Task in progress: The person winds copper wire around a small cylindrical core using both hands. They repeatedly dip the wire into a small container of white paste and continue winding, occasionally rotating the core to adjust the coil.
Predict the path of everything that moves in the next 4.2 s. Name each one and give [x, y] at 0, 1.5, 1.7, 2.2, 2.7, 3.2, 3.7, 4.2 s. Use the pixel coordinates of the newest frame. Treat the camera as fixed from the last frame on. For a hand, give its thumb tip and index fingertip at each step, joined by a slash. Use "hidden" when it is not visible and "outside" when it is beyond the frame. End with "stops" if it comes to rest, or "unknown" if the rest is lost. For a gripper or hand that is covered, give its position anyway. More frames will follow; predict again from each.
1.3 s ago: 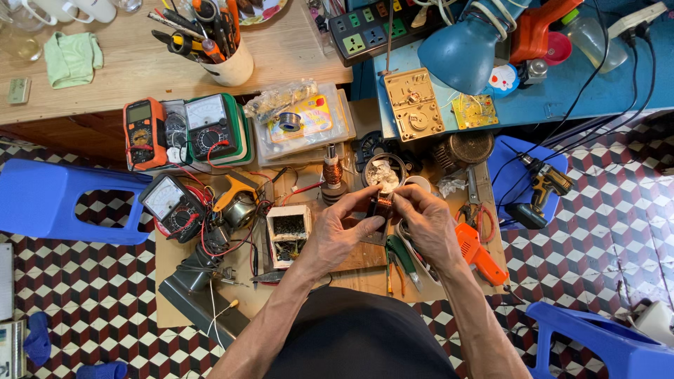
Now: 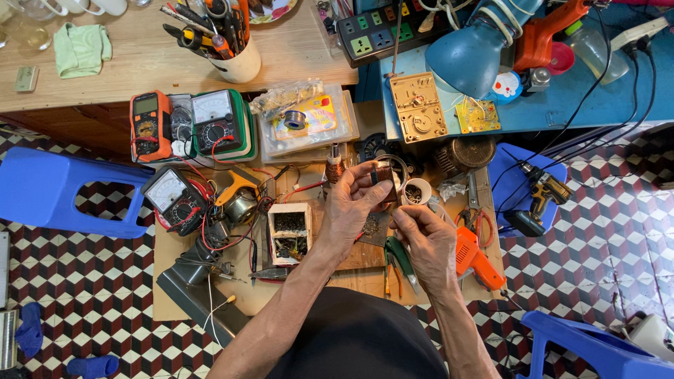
small black bobbin wound with copper wire: [384, 185] [382, 200] [382, 201] [381, 193] [383, 187] [385, 188] [384, 188] [378, 204]
left hand: [384, 186]/[378, 166] [385, 218]/[381, 185] [383, 219]/[381, 185] [375, 191]/[379, 175] [380, 181]/[378, 174] [382, 185]/[376, 173] [385, 188]/[370, 172] [384, 214]/[374, 185]
right hand: [398, 216]/[393, 215] [401, 170]/[397, 170] [397, 178]/[393, 181] [397, 208]/[389, 207] [402, 213]/[401, 213] [404, 214]/[401, 214] [407, 216]/[404, 215] [411, 193]/[409, 192]

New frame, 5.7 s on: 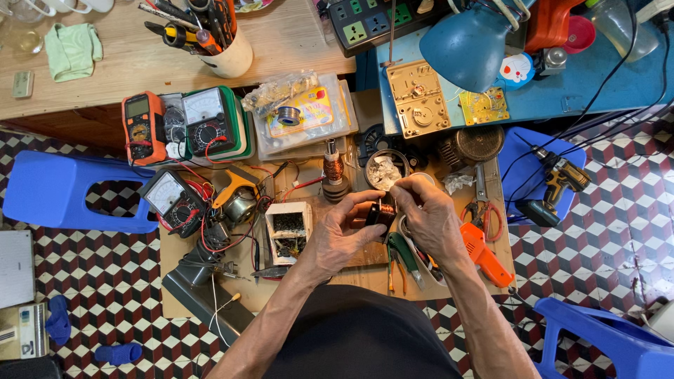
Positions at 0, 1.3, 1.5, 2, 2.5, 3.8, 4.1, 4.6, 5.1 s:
small black bobbin wound with copper wire: [381, 212] [384, 187] [384, 187] [384, 184] [379, 192] [379, 208] [381, 207] [384, 213] [382, 215]
left hand: [382, 232]/[382, 198] [373, 181]/[378, 178] [375, 180]/[380, 179] [380, 183]/[371, 171] [382, 197]/[372, 178] [384, 213]/[377, 195] [385, 217]/[378, 196] [385, 230]/[384, 202] [382, 231]/[383, 204]
right hand: [393, 192]/[394, 191] [409, 208]/[403, 205] [410, 207]/[405, 204] [408, 208]/[404, 205] [415, 195]/[412, 197] [399, 181]/[395, 183] [399, 183]/[395, 183] [398, 189]/[395, 189] [402, 185]/[399, 186]

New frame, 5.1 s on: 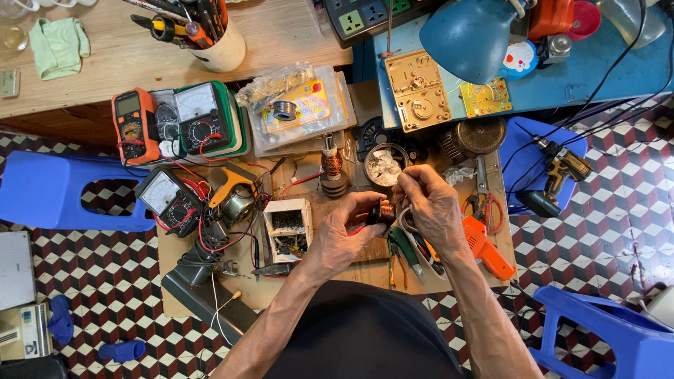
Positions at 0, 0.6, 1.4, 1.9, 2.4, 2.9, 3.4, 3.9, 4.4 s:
small black bobbin wound with copper wire: [382, 212] [381, 216] [380, 193] [377, 195] [379, 191] [375, 193] [359, 180] [367, 203] [379, 214]
left hand: [383, 228]/[383, 200] [377, 231]/[377, 205] [371, 191]/[373, 182] [368, 189]/[370, 184] [371, 194]/[361, 181] [377, 204]/[372, 183] [374, 190]/[350, 168] [369, 210]/[368, 180] [379, 229]/[379, 185]
right hand: [403, 180]/[399, 181] [394, 194]/[390, 193] [408, 206]/[401, 205] [410, 204]/[404, 202] [407, 201]/[402, 196] [400, 200]/[396, 196] [400, 205]/[393, 203] [388, 192]/[390, 190] [395, 180]/[400, 177]

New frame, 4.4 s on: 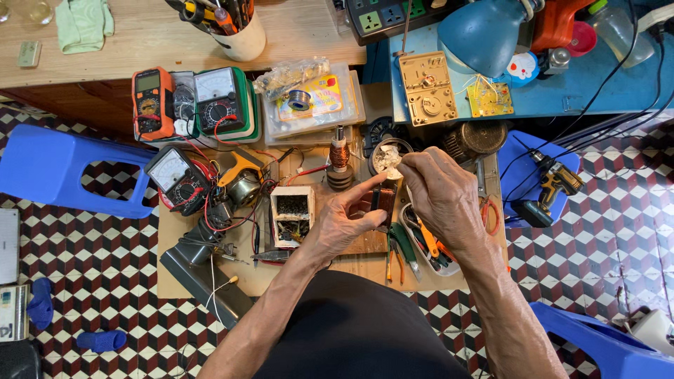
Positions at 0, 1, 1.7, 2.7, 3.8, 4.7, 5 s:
small black bobbin wound with copper wire: [383, 203] [382, 202] [383, 199] [389, 212] [368, 190] [371, 191] [375, 195]
left hand: [382, 216]/[384, 176] [383, 220]/[383, 182] [385, 214]/[384, 177] [387, 223]/[393, 196] [362, 187]/[363, 178] [358, 182]/[365, 187] [361, 185]/[368, 189]
right hand: [403, 167]/[407, 164] [400, 168]/[403, 166] [401, 163]/[405, 161] [406, 202]/[398, 202] [398, 208]/[392, 208] stops

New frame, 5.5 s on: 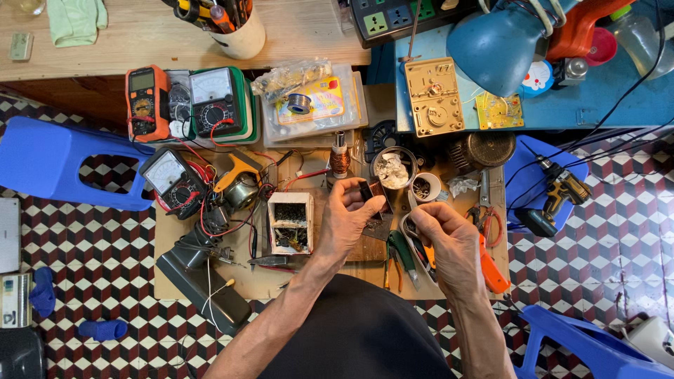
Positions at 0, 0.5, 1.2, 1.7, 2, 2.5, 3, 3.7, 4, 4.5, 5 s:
small black bobbin wound with copper wire: [374, 197] [388, 208] [390, 212] [387, 216] [386, 218] [387, 218] [390, 188] [394, 190] [394, 190] [381, 181] [388, 211]
left hand: [381, 198]/[366, 182] [394, 215]/[392, 189] [391, 217]/[385, 195] [386, 220]/[382, 200] [385, 219]/[381, 199] [381, 215]/[385, 197] [381, 182]/[381, 173] [385, 184]/[385, 174] [387, 185]/[385, 174] [385, 188]/[375, 165] [385, 216]/[383, 192]
right hand: [418, 214]/[411, 218] [427, 192]/[432, 189] [412, 185]/[416, 181] [412, 185]/[416, 183] [408, 186]/[412, 184] [404, 193]/[407, 191] [409, 223]/[404, 224] [415, 222]/[411, 222] [415, 222]/[412, 221] [414, 224]/[406, 225] [409, 185]/[410, 184]

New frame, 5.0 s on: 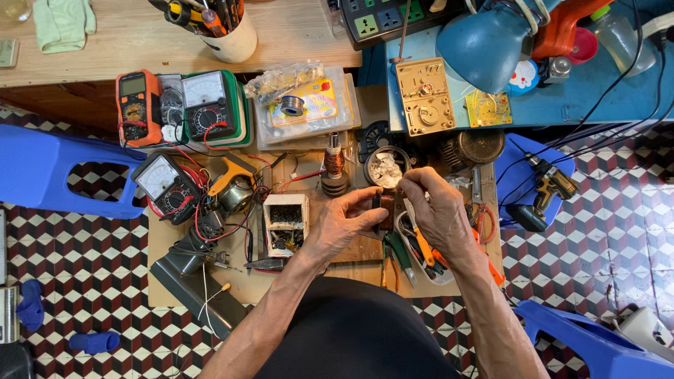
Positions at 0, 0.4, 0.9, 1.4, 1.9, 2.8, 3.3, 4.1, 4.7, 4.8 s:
small black bobbin wound with copper wire: [383, 210] [385, 211] [385, 210] [387, 212] [383, 189] [381, 191] [380, 191] [376, 197] [373, 213] [373, 213]
left hand: [381, 214]/[378, 191] [383, 216]/[382, 193] [382, 214]/[382, 193] [384, 214]/[387, 193] [374, 183]/[376, 173] [373, 187]/[372, 175] [373, 187]/[371, 174] [377, 203]/[370, 177] [371, 215]/[368, 192] [372, 214]/[369, 193]
right hand: [403, 183]/[404, 182] [399, 183]/[401, 181] [400, 183]/[402, 181] [397, 184]/[394, 185] [402, 215]/[398, 216] [401, 217]/[397, 219] [401, 216]/[396, 218] [404, 209]/[399, 214] [389, 190]/[394, 189] [388, 190]/[395, 189]

